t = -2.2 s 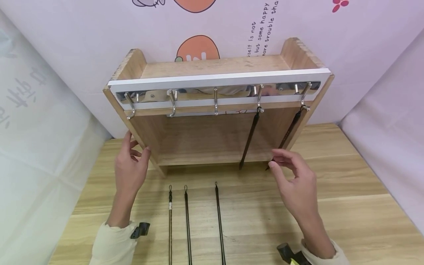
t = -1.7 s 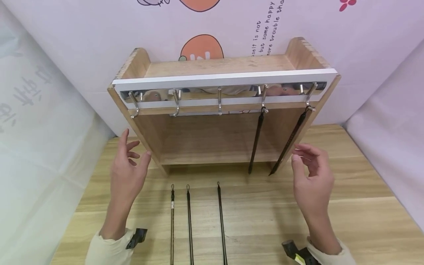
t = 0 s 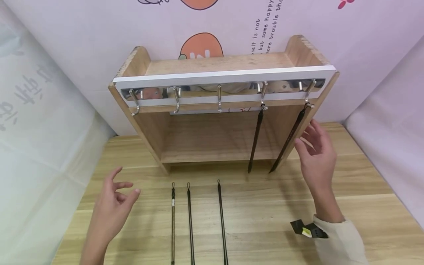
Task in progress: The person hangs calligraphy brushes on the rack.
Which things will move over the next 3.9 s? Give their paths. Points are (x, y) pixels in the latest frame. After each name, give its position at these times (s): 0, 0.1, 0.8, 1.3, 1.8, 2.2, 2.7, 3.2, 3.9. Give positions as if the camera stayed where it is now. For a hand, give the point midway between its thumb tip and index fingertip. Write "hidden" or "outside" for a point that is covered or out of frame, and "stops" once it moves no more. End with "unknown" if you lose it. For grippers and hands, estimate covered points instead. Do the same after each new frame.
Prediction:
left hand: (134, 177) (134, 181) (141, 208) (150, 217) (161, 222) (167, 223) (172, 224) (178, 228) (176, 231)

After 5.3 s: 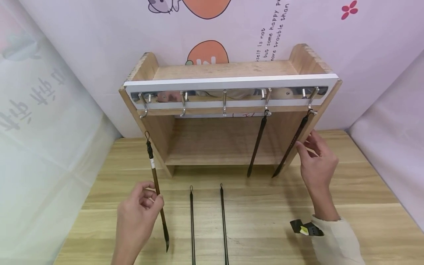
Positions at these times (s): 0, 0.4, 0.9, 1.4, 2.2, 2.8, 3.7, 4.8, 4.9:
brown calligraphy brush with white label: (158, 193) (155, 183) (155, 174) (155, 172) (154, 170) (155, 167) (157, 158) (161, 147) (161, 147)
left hand: (162, 194) (159, 185) (159, 176) (160, 173) (158, 173) (159, 170) (162, 166) (164, 188) (164, 190)

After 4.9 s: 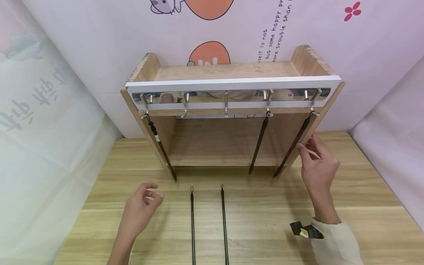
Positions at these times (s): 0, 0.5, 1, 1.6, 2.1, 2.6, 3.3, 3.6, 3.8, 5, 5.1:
dark calligraphy brush: (193, 233) (193, 233) (193, 233) (193, 233) (193, 233) (193, 234) (193, 234) (192, 233) (193, 233) (193, 221) (193, 219)
left hand: (165, 191) (168, 200) (171, 206) (180, 220) (191, 223) (198, 226) (197, 229) (197, 230) (197, 231) (198, 221) (198, 220)

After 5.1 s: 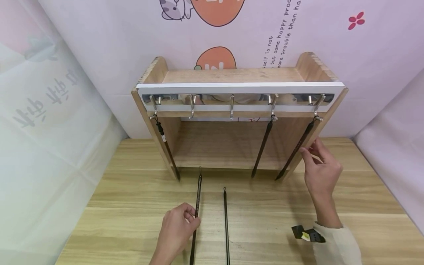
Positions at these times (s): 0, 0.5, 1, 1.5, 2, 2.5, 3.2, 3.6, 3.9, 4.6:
dark calligraphy brush: (196, 219) (194, 208) (191, 190) (192, 176) (193, 168) (193, 164) (194, 159) (194, 157) (197, 147) (197, 147)
left hand: (201, 220) (198, 211) (197, 194) (198, 182) (199, 174) (199, 169) (199, 165) (200, 163) (200, 164) (199, 170)

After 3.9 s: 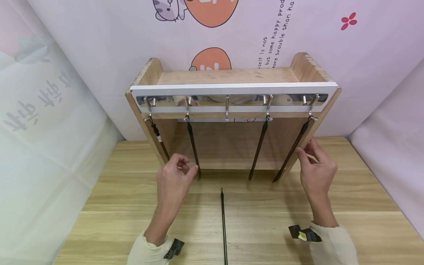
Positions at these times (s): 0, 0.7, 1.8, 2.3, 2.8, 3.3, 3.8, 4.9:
dark calligraphy brush: (224, 233) (224, 233) (224, 233) (224, 233) (224, 233) (224, 233) (228, 232) (227, 223)
left hand: (196, 165) (195, 171) (199, 206) (209, 214) (220, 221) (228, 223) (229, 222) (230, 217)

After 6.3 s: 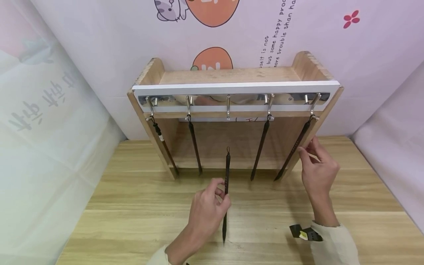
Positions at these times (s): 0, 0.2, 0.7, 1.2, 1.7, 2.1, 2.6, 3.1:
dark calligraphy brush: (226, 196) (225, 188) (224, 173) (225, 165) (225, 164) (226, 165) (225, 159) (229, 150)
left hand: (230, 191) (229, 184) (228, 171) (229, 164) (229, 162) (229, 160) (229, 160) (225, 165)

